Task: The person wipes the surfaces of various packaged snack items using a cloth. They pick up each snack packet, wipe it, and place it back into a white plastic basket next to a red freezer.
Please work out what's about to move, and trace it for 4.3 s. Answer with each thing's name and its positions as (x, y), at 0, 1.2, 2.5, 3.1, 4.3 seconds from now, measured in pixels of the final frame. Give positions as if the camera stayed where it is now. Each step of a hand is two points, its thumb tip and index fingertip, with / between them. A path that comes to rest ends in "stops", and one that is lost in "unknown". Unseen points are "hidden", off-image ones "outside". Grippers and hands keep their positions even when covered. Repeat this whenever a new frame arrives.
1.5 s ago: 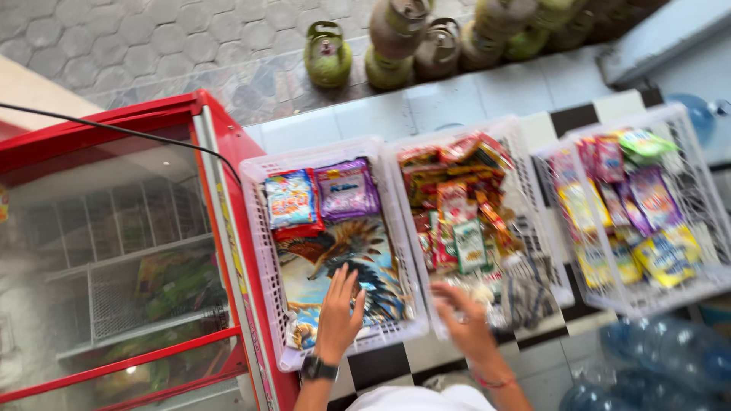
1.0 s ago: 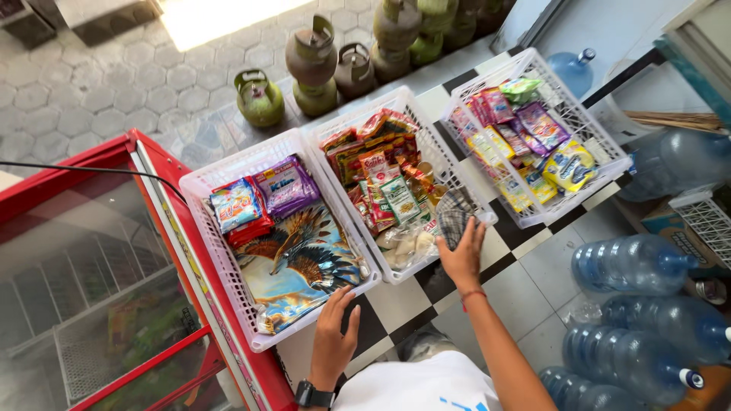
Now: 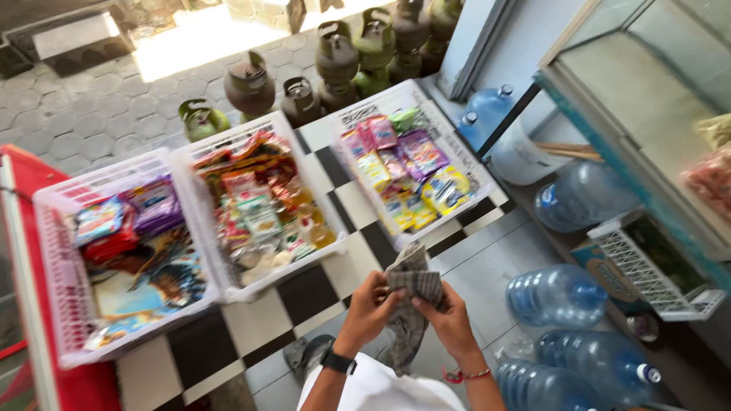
gray checkered cloth: (411, 291) (416, 202) (470, 166) (431, 188) (444, 193)
left hand: (403, 292)/(394, 286) (458, 220)/(467, 190) (459, 196)/(446, 185) (405, 182)/(392, 175) (443, 175)/(394, 151)
right hand: (416, 302)/(416, 287) (459, 215)/(436, 220) (473, 167)/(462, 169) (457, 182)/(437, 158) (444, 178)/(432, 178)

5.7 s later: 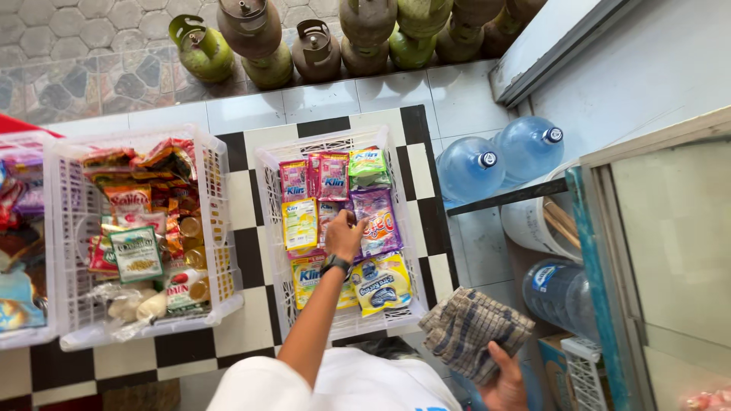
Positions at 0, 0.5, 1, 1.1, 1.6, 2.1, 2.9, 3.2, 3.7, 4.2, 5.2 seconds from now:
gray checkered cloth: (474, 332) (467, 248) (189, 313) (190, 311) (159, 306) (133, 299) (113, 343) (148, 294) (86, 307) outside (154, 341)
purple Daia packet: (376, 220) (304, 249) (131, 275) (146, 266) (100, 273) (76, 300) (16, 314) outside outside outside (43, 249)
left hand: (370, 213)/(354, 214) (291, 257)/(292, 239) (157, 295)/(191, 263) (177, 290)/(217, 269) (130, 299)/(175, 275) (103, 321)/(157, 286) (20, 307)/(78, 314) outside outside/(24, 299) outside (82, 235)/(83, 227)
right hand: (491, 346)/(493, 324) (476, 264)/(478, 235) (207, 341)/(174, 298) (196, 350)/(186, 303) (147, 343)/(166, 289) (124, 330)/(141, 279) (120, 372)/(108, 329) (144, 295)/(135, 282) (78, 309)/(63, 299) outside (165, 331)/(175, 313)

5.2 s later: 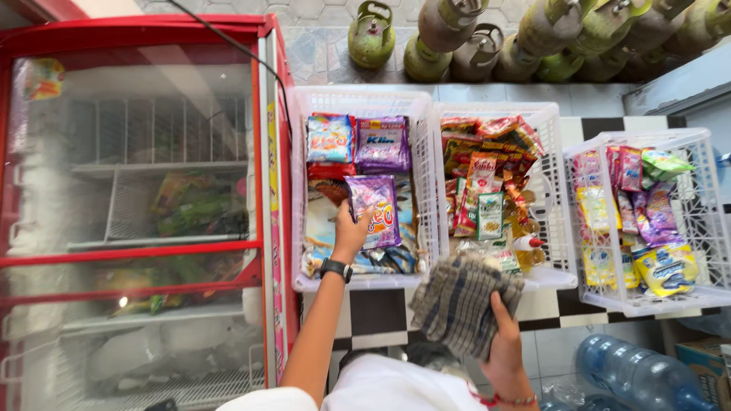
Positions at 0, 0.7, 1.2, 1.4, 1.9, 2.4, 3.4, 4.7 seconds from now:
gray checkered cloth: (465, 304) (437, 330) (467, 336) (487, 354) (518, 336) (631, 342) (682, 263) (452, 285)
purple Daia packet: (373, 210) (384, 204) (386, 193) (385, 194) (380, 190) (387, 196) stops
purple Daia packet: (659, 212) (659, 212) (659, 212) (659, 212) (659, 212) (659, 212) (630, 247) (428, 259)
left hand: (375, 202)/(365, 195) (407, 217)/(401, 190) (410, 201)/(401, 172) (409, 200)/(400, 172) (394, 192)/(386, 174) (573, 252)/(569, 245) (620, 261)/(606, 250) (428, 290)/(447, 268)
right hand: (493, 295)/(477, 281) (464, 318)/(452, 311) (489, 331)/(485, 314) (515, 345)/(509, 336) (557, 337)/(532, 321) (646, 347)/(640, 326) (673, 276)/(669, 256) (452, 326)/(451, 275)

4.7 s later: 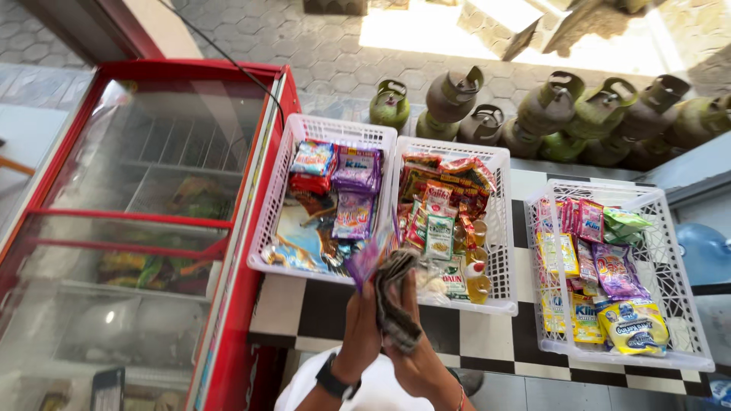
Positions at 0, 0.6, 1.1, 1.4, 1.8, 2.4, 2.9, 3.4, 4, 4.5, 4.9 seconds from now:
gray checkered cloth: (399, 298) (415, 280) (335, 274) (390, 289) (418, 299) (366, 254) (412, 290) (392, 346) (392, 354) (492, 392) (529, 363)
purple Daia packet: (369, 258) (364, 261) (315, 281) (354, 284) (365, 276) (345, 285) (320, 266) (350, 224) (362, 230) (362, 226) (359, 222)
left hand: (368, 289)/(393, 278) (335, 272)/(319, 240) (323, 295)/(350, 269) (347, 290)/(365, 259) (372, 282)/(368, 260) (362, 280)/(376, 265) (304, 271)/(314, 260) (347, 219)/(348, 222) (382, 245)/(383, 224) (373, 242)/(371, 223) (391, 296)/(391, 281)
right hand: (390, 335)/(401, 291) (378, 294)/(382, 277) (331, 310)/(331, 260) (367, 320)/(371, 278) (384, 303)/(385, 281) (362, 291)/(358, 249) (417, 282)/(411, 274) (403, 328)/(397, 326) (398, 337)/(397, 329) (518, 382)/(507, 369) (565, 361)/(545, 344)

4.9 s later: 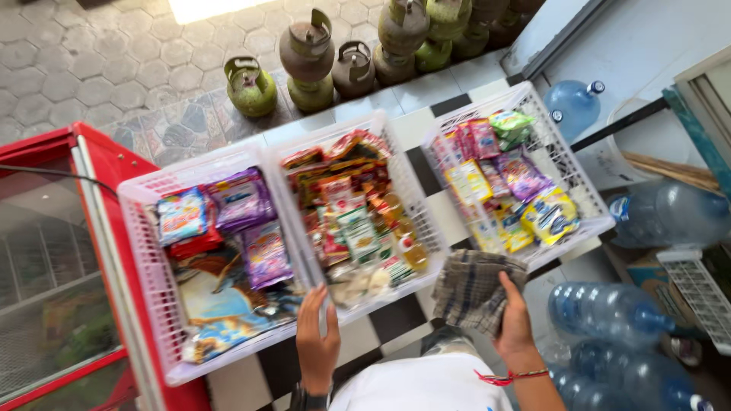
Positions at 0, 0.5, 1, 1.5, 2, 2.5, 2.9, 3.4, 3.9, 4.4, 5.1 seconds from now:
gray checkered cloth: (476, 290) (548, 248) (581, 283) (581, 234) (585, 280) (454, 246) (381, 260) (315, 279) (290, 277) (349, 267) (310, 299)
purple Daia packet: (522, 175) (522, 175) (503, 181) (505, 200) (507, 212) (456, 261) (371, 291) (304, 325) (275, 317) (314, 303) (291, 321)
left hand: (330, 306)/(324, 291) (481, 260)/(472, 248) (494, 218)/(499, 195) (494, 221)/(481, 209) (503, 222)/(496, 222) (445, 263)/(445, 250) (369, 292)/(379, 266) (315, 324)/(327, 291) (303, 317)/(309, 281) (309, 301)/(311, 289) (323, 347)/(317, 292)
right hand: (502, 275)/(482, 266) (564, 237)/(552, 226) (602, 274)/(588, 265) (601, 224)/(585, 217) (603, 269)/(588, 260) (464, 269)/(454, 239) (379, 293)/(372, 252) (310, 313)/(307, 263) (293, 311)/(275, 270) (334, 299)/(324, 267) (317, 344)/(298, 288)

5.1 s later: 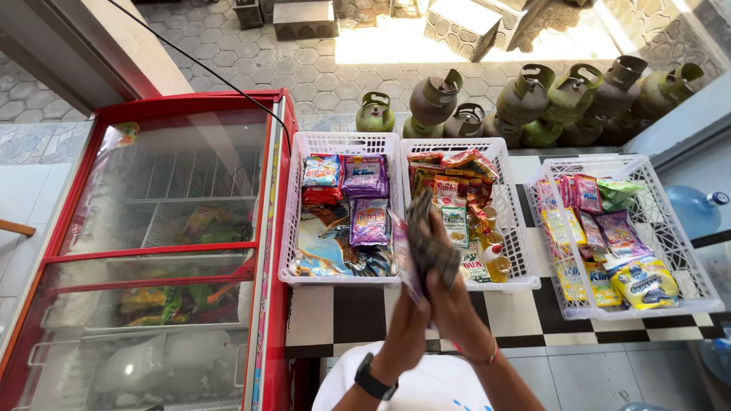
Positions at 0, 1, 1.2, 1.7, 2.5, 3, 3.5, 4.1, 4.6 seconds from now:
gray checkered cloth: (431, 242) (485, 277) (489, 278) (403, 269) (438, 307) (440, 364) (455, 388) (614, 369) (627, 346)
purple Daia packet: (404, 260) (436, 266) (434, 289) (388, 276) (361, 226) (375, 231) (372, 227) (380, 224) (380, 224)
left hand: (415, 299)/(414, 264) (448, 299)/(423, 244) (431, 294)/(421, 257) (397, 282)/(407, 276) (355, 223)/(356, 225) (389, 238)/(372, 213) (398, 249)/(390, 224) (403, 276)/(404, 264) (588, 279)/(582, 275)
right hand: (426, 277)/(422, 233) (460, 270)/(459, 245) (465, 275)/(467, 251) (410, 285)/(394, 255) (448, 300)/(444, 289) (443, 347)/(449, 333) (459, 376)/(463, 364) (648, 371)/(630, 355) (650, 342)/(632, 331)

